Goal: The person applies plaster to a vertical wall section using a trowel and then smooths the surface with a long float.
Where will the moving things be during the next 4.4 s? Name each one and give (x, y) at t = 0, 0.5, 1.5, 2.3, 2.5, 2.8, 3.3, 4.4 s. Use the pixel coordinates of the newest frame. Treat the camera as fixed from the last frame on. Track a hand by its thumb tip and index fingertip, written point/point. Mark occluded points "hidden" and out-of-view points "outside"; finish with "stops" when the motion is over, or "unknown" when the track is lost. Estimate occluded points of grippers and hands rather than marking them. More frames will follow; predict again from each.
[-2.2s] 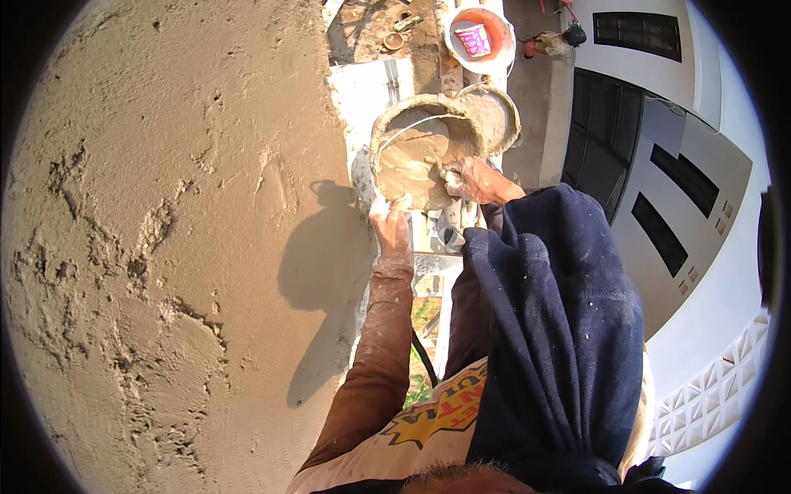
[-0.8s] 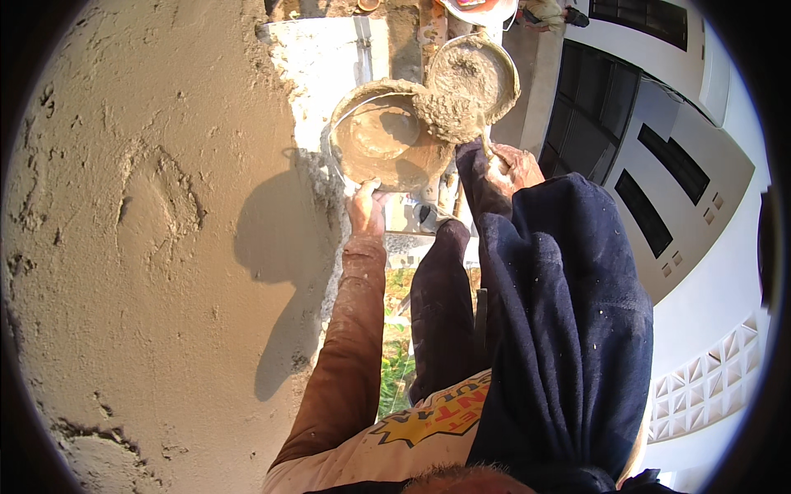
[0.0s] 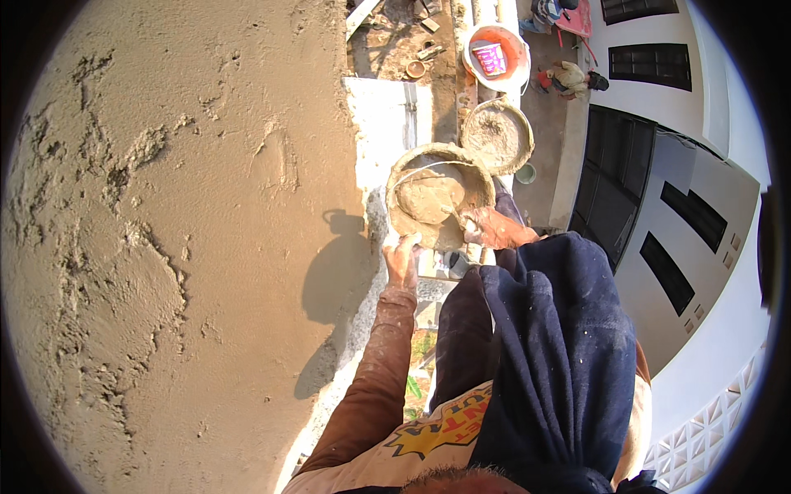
mortar-coated bucket with wire handle: (440, 196) (407, 194) (423, 227) (417, 206) (411, 218) (412, 237) (422, 238) (412, 203)
wooden-handled trowel: (449, 209) (462, 116) (455, 222) (450, 201) (454, 151) (402, 128) (455, 241) (439, 61)
left hand: (413, 236)/(409, 223) (395, 241)/(389, 226) (399, 262)/(399, 255) (401, 249)/(404, 244) (398, 259)/(396, 249) (407, 276)/(399, 263) (407, 276)/(398, 266) (397, 249)/(390, 233)
right hand: (465, 235)/(464, 218) (468, 172)/(461, 156) (465, 256)/(463, 237) (465, 235)/(458, 226) (463, 194)/(455, 183) (389, 155)/(397, 142) (481, 267)/(480, 254) (443, 94)/(435, 99)

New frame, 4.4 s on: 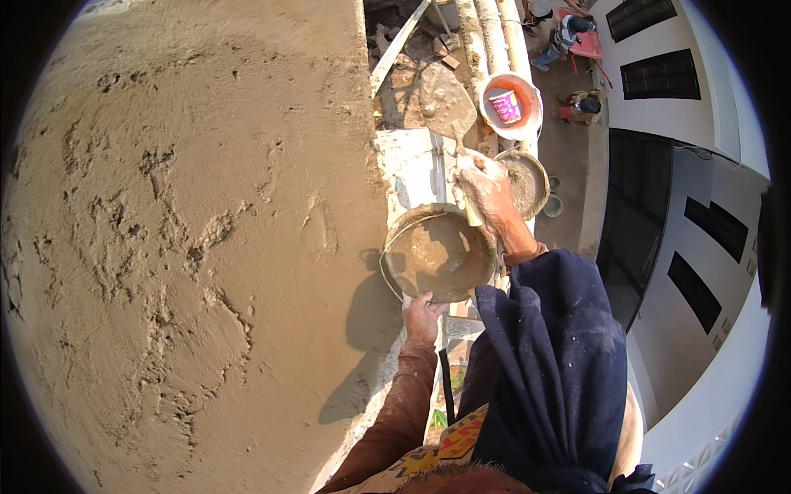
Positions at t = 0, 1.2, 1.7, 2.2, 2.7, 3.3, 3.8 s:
mortar-coated bucket with wire handle: (439, 254) (460, 255) (426, 218) (442, 221) (440, 230) (441, 252) (447, 269)
wooden-handled trowel: (456, 133) (463, 274) (439, 231) (461, 219) (461, 245) (429, 92) (481, 259)
left hand: (426, 296)/(420, 282) (434, 298)/(431, 285) (420, 271)/(415, 256) (426, 270)/(420, 257) (428, 273)/(428, 264) (426, 298)/(421, 286) (433, 308)/(433, 301)
right hand: (460, 165)/(454, 169) (473, 291)/(468, 283) (463, 267)/(458, 254) (481, 241)/(488, 236) (486, 271)/(481, 260) (385, 138)/(381, 128) (492, 281)/(493, 275)

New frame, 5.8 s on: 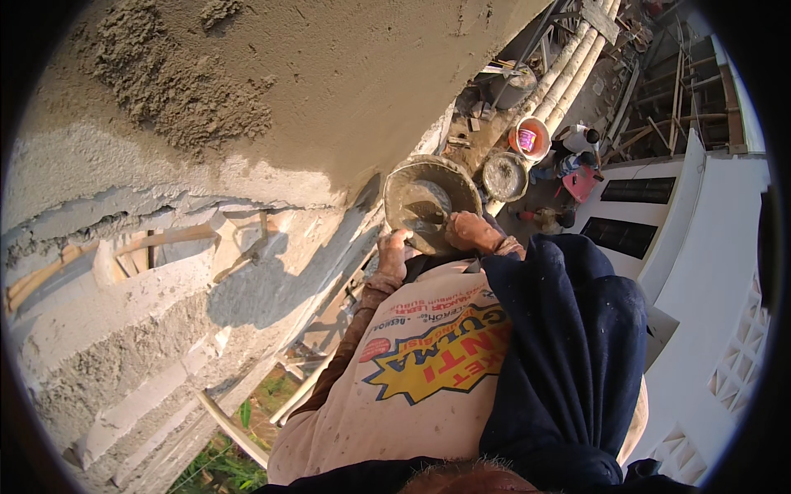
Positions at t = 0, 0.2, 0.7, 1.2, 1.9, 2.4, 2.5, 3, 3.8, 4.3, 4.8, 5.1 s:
mortar-coated bucket with wire handle: (431, 205) (420, 214) (413, 229) (401, 227) (416, 222) (402, 220) (398, 220) (402, 217) (396, 214) (401, 217) stops
wooden-handled trowel: (439, 221) (424, 229) (420, 245) (407, 237) (380, 215) (411, 233) (410, 232) (414, 224) (423, 210) (423, 219) (430, 217) (414, 234)
left hand: (409, 228)/(416, 229) (399, 238)/(407, 239) (393, 256)/(398, 250) (386, 259)/(388, 257) (385, 253)/(389, 244) (379, 251)/(385, 246) (377, 250)/(382, 245) (374, 246)/(381, 240) stops
right hand: (453, 228)/(458, 227) (441, 243)/(447, 237) (436, 249)/(437, 235) (430, 236)/(431, 220) (369, 223)/(370, 218) (427, 242)/(432, 238) (429, 245)/(432, 245) (420, 230)/(425, 234) (438, 219)/(441, 231) (437, 238)/(438, 235) (435, 239)/(440, 235) (424, 246)/(429, 242)

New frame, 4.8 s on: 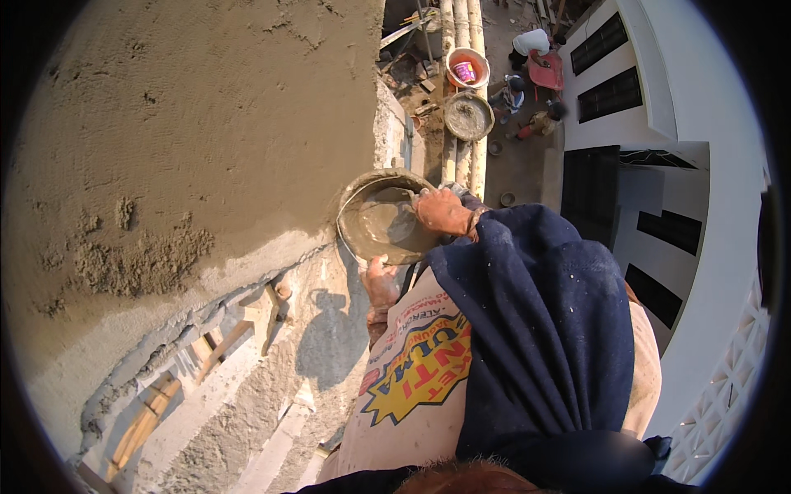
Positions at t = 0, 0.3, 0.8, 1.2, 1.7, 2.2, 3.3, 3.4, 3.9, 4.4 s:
mortar-coated bucket with wire handle: (388, 219) (392, 215) (384, 206) (381, 208) (388, 201) (397, 206) (378, 215) stops
wooden-handled trowel: (408, 204) (408, 225) (408, 219) (396, 201) (313, 139) (425, 201) (291, 117) (269, 146) (412, 218) (398, 226)
left hand: (381, 257)/(379, 250) (382, 258)/(382, 252) (380, 246)/(383, 241) (373, 246)/(379, 242) (380, 247)/(383, 238) (385, 246)/(393, 242) (375, 257)/(378, 250) (377, 260)/(380, 253) (377, 260)/(380, 254) (376, 253)/(379, 246)
right hand: (424, 218)/(427, 212) (422, 229)/(426, 223) (437, 231)/(432, 223) (422, 218)/(413, 219) (317, 208)/(320, 188) (443, 216)/(446, 208) (278, 179)/(295, 140) (269, 222)/(283, 168) (435, 229)/(431, 219) (421, 231)/(424, 225)

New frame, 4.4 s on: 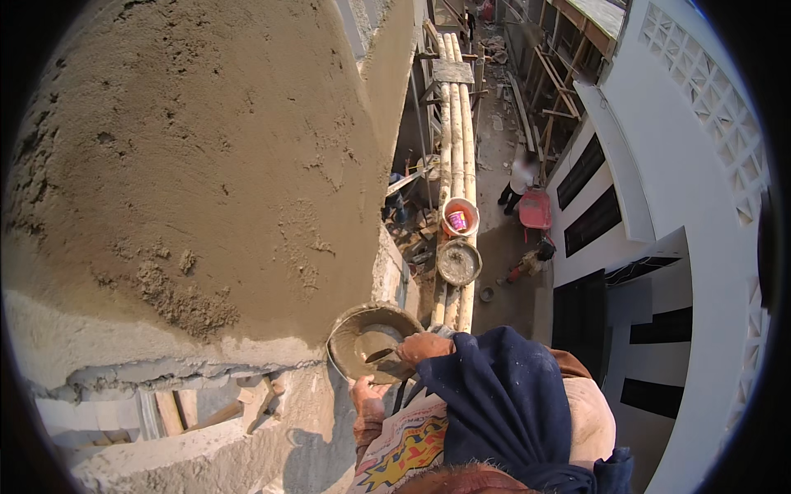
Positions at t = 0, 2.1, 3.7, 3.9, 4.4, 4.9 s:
mortar-coated bucket with wire handle: (376, 345) (405, 311) (414, 296) (414, 296) (421, 284) (412, 269)
wooden-handled trowel: (391, 352) (464, 279) (422, 295) (425, 298) (427, 290) (426, 277)
left hand: (368, 374)/(372, 370) (395, 325)/(389, 324) (395, 317)/(398, 317) (398, 316)/(398, 315) (402, 306)/(400, 303) (398, 291)/(398, 291)
right hand: (411, 358)/(414, 353) (460, 284)/(462, 288) (432, 304)/(437, 308) (432, 303)/(437, 306) (444, 301)/(440, 295) (441, 293)/(438, 286)

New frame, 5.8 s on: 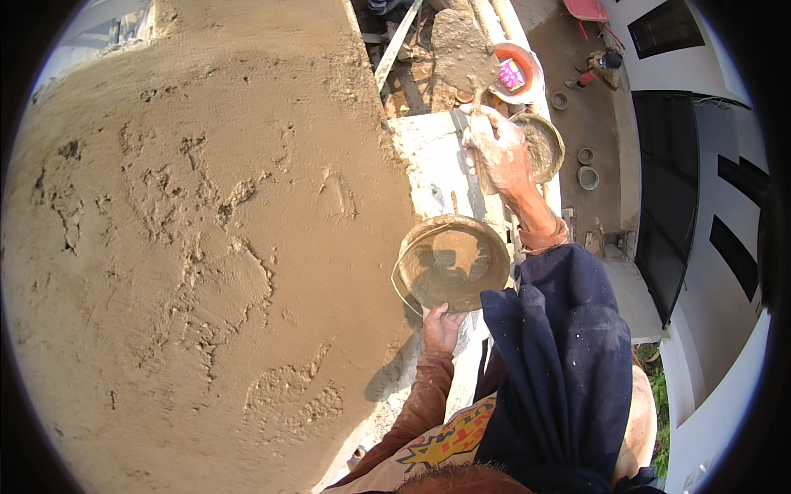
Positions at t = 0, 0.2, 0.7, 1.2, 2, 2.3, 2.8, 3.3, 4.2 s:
mortar-coated bucket with wire handle: (452, 263) (442, 277) (448, 272) (464, 255) (442, 270) (453, 275) (453, 252) (427, 255) (459, 265)
wooden-handled trowel: (472, 89) (446, 53) (465, 253) (474, 274) (332, 128) (479, 277) (464, 289) (370, 130) (469, 285)
left hand: (444, 307)/(438, 290) (447, 317)/(443, 302) (444, 313)/(442, 302) (445, 299)/(438, 283) (438, 311)/(432, 297) (443, 319)/(442, 307) (438, 298)/(442, 288) (422, 303)/(425, 294) (442, 311)/(445, 305)
right hand: (470, 129)/(467, 125) (430, 77)/(437, 73) (481, 280)/(476, 257) (489, 299)/(488, 288) (337, 171)/(342, 155) (497, 294)/(503, 279) (479, 311)/(484, 311) (339, 204)/(345, 186) (485, 301)/(491, 289)

